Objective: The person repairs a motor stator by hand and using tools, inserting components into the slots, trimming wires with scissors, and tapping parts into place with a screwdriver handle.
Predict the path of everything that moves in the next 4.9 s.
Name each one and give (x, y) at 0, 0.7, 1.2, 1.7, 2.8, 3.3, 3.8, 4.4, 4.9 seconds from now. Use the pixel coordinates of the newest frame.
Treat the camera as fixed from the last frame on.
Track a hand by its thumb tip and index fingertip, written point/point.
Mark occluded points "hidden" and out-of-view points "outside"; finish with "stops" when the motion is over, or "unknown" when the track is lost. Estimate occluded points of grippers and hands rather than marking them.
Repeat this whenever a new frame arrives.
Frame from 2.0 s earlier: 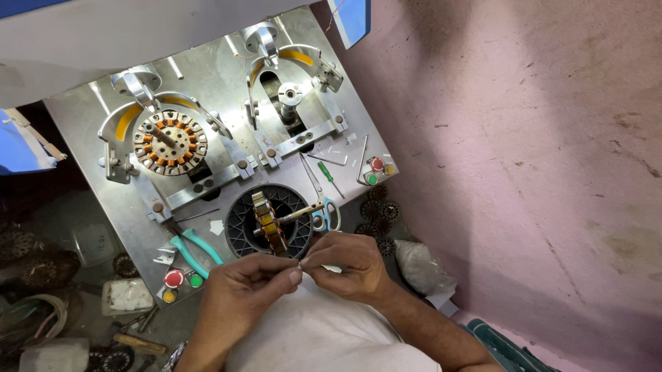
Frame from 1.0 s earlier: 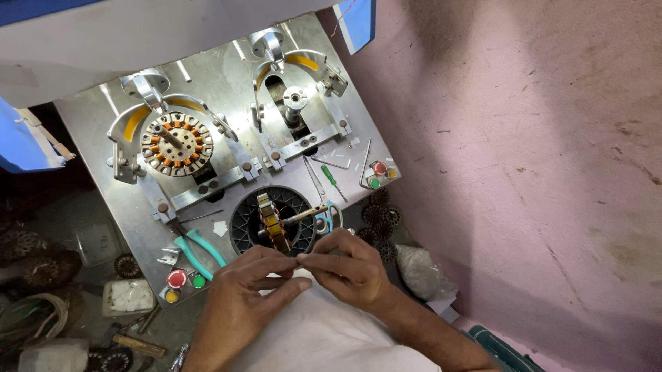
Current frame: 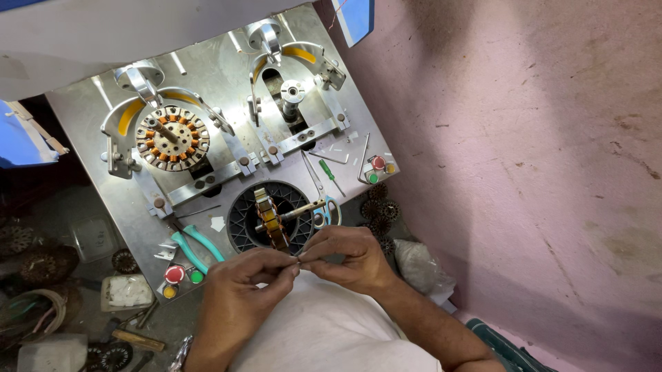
small white insulation strip: (299, 261) (284, 228) (284, 230) (285, 229) hidden hidden hidden hidden hidden
left hand: (293, 270)/(293, 260) (265, 238)/(259, 221) (265, 242)/(259, 223) (265, 243)/(261, 226) (263, 241)/(263, 229) (264, 243)/(263, 231) (267, 245)/(266, 236) (266, 240)/(266, 234) (267, 238)/(272, 227)
right hand: (306, 271)/(303, 258) (295, 234)/(287, 222) (293, 235)/(287, 225) (294, 233)/(287, 221) (288, 235)/(281, 224) (290, 236)/(284, 226) (291, 237)/(287, 229) (289, 232)/(289, 214) (299, 224)/(295, 210)

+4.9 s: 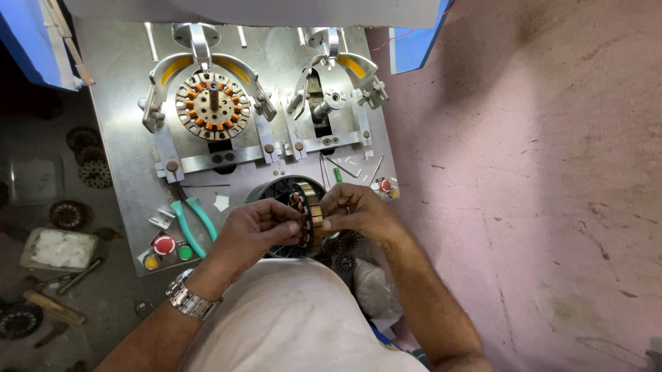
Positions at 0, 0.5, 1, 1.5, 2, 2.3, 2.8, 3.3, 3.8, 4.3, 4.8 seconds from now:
copper-wound motor stator with shaft: (308, 217) (326, 219) (325, 220) (295, 218) (298, 208) (300, 208) (296, 214) (296, 221) (300, 218) (282, 205) (280, 215)
left hand: (293, 227)/(297, 218) (308, 231)/(315, 223) (297, 228)/(302, 220) (272, 208)/(281, 205) (270, 219)/(275, 211) (274, 223)/(279, 218) (275, 246)/(271, 236) (283, 254)/(270, 226) (314, 228)/(299, 215) (288, 205)/(274, 200) (286, 226)/(271, 232)
right hand: (324, 223)/(324, 209) (345, 219)/(343, 208) (354, 212)/(357, 204) (341, 218)/(344, 208) (317, 215)/(323, 200) (321, 213)/(326, 199) (330, 197)/(328, 188) (328, 201)/(324, 193) (314, 183)/(307, 165) (326, 199)/(320, 177) (321, 197)/(313, 178)

